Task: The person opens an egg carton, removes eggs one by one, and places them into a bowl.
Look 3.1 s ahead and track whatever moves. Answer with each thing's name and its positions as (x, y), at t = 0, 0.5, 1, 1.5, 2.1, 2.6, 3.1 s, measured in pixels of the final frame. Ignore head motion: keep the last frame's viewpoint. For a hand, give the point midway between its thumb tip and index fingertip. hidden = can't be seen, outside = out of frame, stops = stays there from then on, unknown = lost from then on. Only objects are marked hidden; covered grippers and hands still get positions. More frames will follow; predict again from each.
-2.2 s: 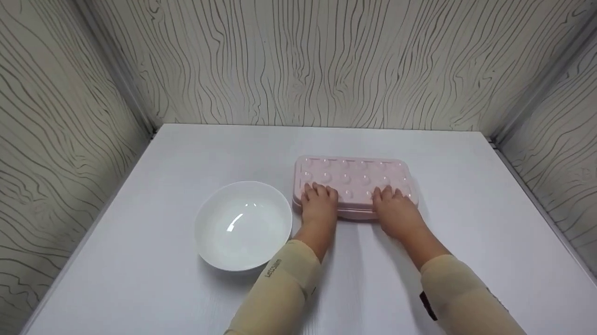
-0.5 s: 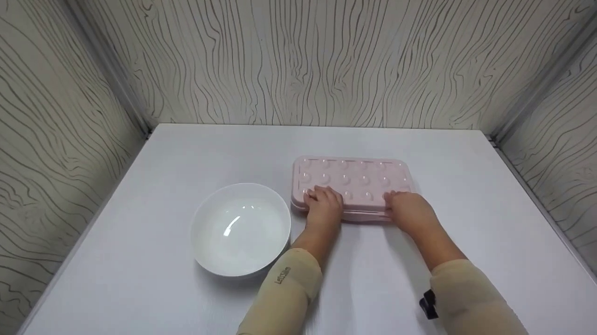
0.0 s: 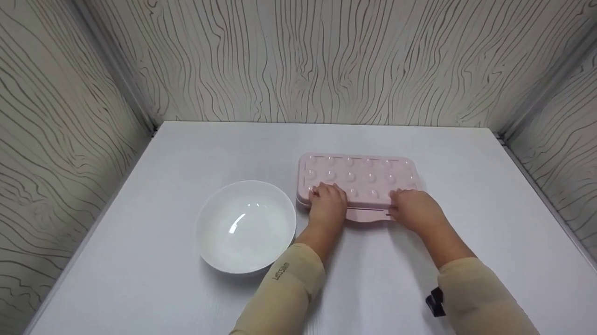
left hand: (342, 200) (340, 204) (341, 211) (341, 215) (333, 196) (313, 159) (317, 141)
right hand: (396, 211) (398, 215) (401, 221) (405, 228) (414, 203) (426, 162) (424, 140)

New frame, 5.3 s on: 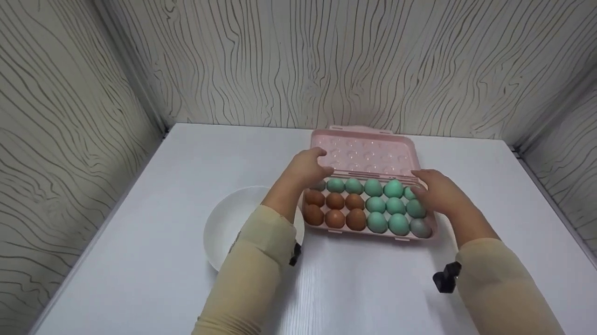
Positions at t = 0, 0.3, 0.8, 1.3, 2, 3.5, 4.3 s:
mint green egg: (410, 193) (410, 193) (410, 193) (410, 193) (410, 193) hidden (415, 178)
left hand: (336, 168) (329, 166) (308, 174) (296, 181) (297, 179) (307, 182) (307, 177)

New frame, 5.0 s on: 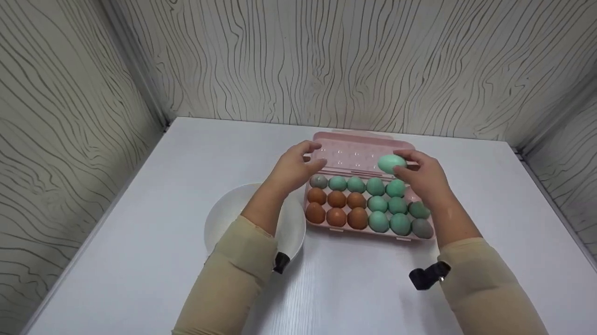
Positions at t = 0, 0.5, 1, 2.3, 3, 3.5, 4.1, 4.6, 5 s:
mint green egg: hidden (369, 160) (355, 165) (335, 160) (299, 172) (277, 193) (271, 222) stops

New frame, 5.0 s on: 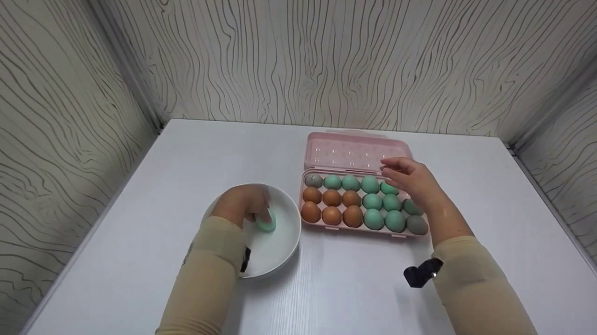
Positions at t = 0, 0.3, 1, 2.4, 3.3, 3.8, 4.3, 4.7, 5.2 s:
mint green egg: (266, 222) (263, 229) (269, 238) (269, 238) hidden hidden hidden hidden hidden
left hand: (275, 225) (274, 224) (276, 212) (324, 160) (341, 172) stops
right hand: (387, 174) (388, 174) (391, 173) (394, 173) (397, 185) (393, 188) (393, 189) (393, 189) (397, 185)

